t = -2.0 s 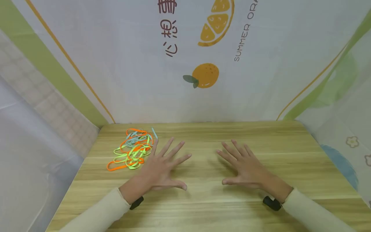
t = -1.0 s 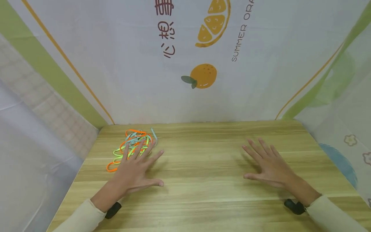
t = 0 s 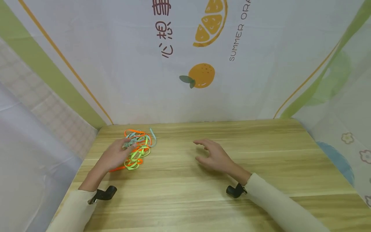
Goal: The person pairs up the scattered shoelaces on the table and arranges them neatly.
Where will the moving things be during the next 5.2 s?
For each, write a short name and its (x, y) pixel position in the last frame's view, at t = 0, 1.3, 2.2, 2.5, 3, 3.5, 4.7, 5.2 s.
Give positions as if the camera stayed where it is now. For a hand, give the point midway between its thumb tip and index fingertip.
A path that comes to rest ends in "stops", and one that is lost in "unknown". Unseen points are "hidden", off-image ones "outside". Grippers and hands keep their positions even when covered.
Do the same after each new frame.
tangled bunch of colored shoelaces: (137, 150) (148, 154) (178, 169) (188, 174) (202, 184) (210, 188) (205, 191) (202, 190)
orange shoelace: (120, 168) (141, 172) (167, 186) (177, 193) (189, 200) (194, 202) (194, 198) (202, 190)
orange shoelace: (137, 134) (150, 138) (181, 150) (191, 155) (206, 171) (216, 176) (216, 181) (212, 175)
left hand: (131, 142) (144, 156) (174, 169) (185, 176) (197, 187) (204, 185) (191, 182) (196, 194)
right hand: (192, 150) (163, 150) (183, 163) (195, 169) (209, 178) (220, 184) (202, 171) (203, 181)

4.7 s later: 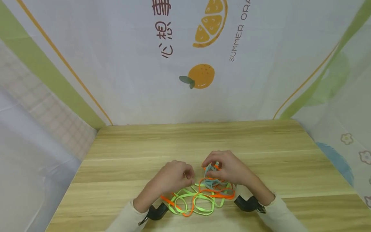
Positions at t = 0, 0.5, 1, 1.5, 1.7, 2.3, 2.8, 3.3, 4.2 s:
orange shoelace: (194, 199) (202, 191) (202, 186) (202, 177) (203, 175) (205, 165) (207, 156) (207, 148) (204, 139)
left hand: (191, 182) (196, 194) (193, 188) (197, 181) (196, 180) (187, 173) (175, 164) (163, 156) (146, 143)
right hand: (202, 172) (203, 182) (201, 188) (202, 180) (204, 177) (217, 166) (230, 155) (243, 148) (254, 140)

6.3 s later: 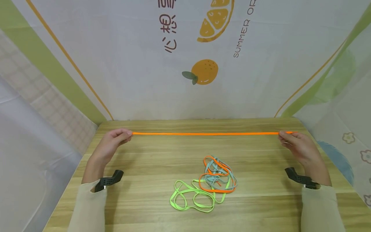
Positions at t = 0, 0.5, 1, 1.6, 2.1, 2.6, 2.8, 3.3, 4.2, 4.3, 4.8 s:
right hand: (278, 136) (282, 134) (286, 132) (284, 134) (284, 134) (275, 131) (271, 131) (266, 133) stops

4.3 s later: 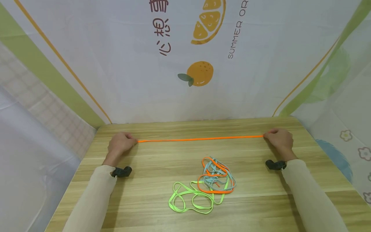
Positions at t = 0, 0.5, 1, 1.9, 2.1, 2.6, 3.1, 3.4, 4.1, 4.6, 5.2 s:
left hand: (132, 142) (129, 140) (148, 137) (193, 155) (196, 156) (196, 158) (194, 159) (194, 159) (197, 160) (201, 160) (200, 155)
right hand: (264, 135) (266, 134) (247, 133) (206, 154) (204, 154) (205, 158) (205, 160) (206, 161) (205, 158) (205, 157) (207, 154)

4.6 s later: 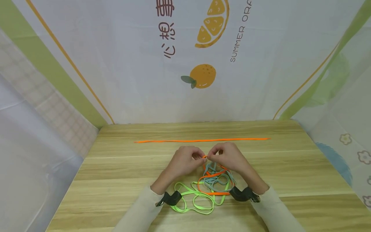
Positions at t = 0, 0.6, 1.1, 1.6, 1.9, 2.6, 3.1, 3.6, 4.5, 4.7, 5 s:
orange shoelace: (215, 174) (216, 172) (221, 165) (225, 161) (225, 160) (222, 152) (217, 146) (208, 141) (206, 133) stops
left hand: (203, 161) (202, 155) (195, 150) (183, 141) (178, 138) (161, 131) (148, 127) (142, 126) (127, 124) (125, 124) (124, 125)
right hand: (206, 158) (209, 155) (217, 149) (220, 148) (219, 152) (221, 154) (225, 153) (234, 151) (255, 142) (259, 141) (264, 140)

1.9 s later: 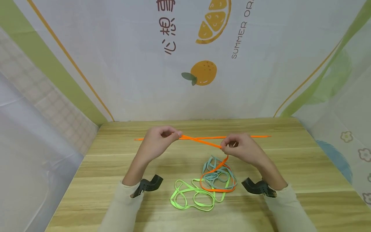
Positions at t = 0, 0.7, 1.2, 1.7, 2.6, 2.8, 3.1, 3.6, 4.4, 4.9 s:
orange shoelace: (225, 157) (223, 149) (218, 144) (209, 139) (206, 131) (206, 130) (207, 130) (208, 130) (210, 127) (211, 126)
left hand: (178, 136) (162, 128) (148, 124) (142, 124) (127, 122) (125, 122) (124, 122) stops
right hand: (220, 150) (222, 151) (225, 151) (235, 149) (256, 140) (260, 139) (265, 138) (275, 137) (291, 130) (296, 127)

